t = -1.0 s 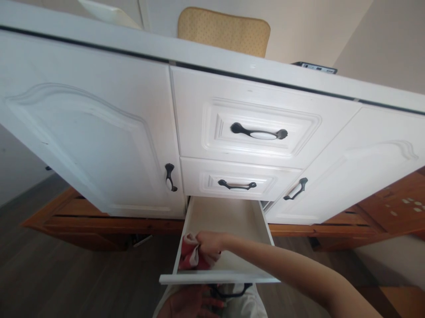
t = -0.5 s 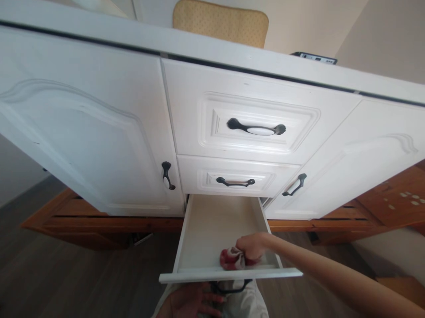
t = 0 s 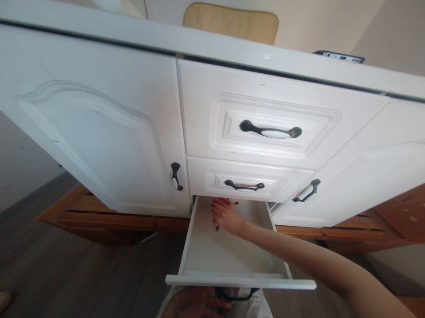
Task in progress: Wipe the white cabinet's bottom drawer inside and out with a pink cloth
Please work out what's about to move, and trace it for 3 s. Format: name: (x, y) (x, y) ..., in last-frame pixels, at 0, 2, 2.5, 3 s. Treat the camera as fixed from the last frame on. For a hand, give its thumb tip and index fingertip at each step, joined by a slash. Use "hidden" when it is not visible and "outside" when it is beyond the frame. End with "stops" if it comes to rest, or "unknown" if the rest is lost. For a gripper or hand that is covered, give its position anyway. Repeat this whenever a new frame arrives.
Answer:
pink cloth: (220, 207) (337, 272) (305, 238) (213, 207)
white drawer with black handle: (236, 268) (236, 236) (234, 208) (237, 210)
left hand: (203, 286)/(216, 296) (228, 242)/(233, 256) (227, 212)/(228, 223) (200, 278)/(205, 256)
right hand: (217, 216)/(210, 214) (344, 272)/(340, 267) (307, 239)/(309, 235) (208, 221)/(210, 208)

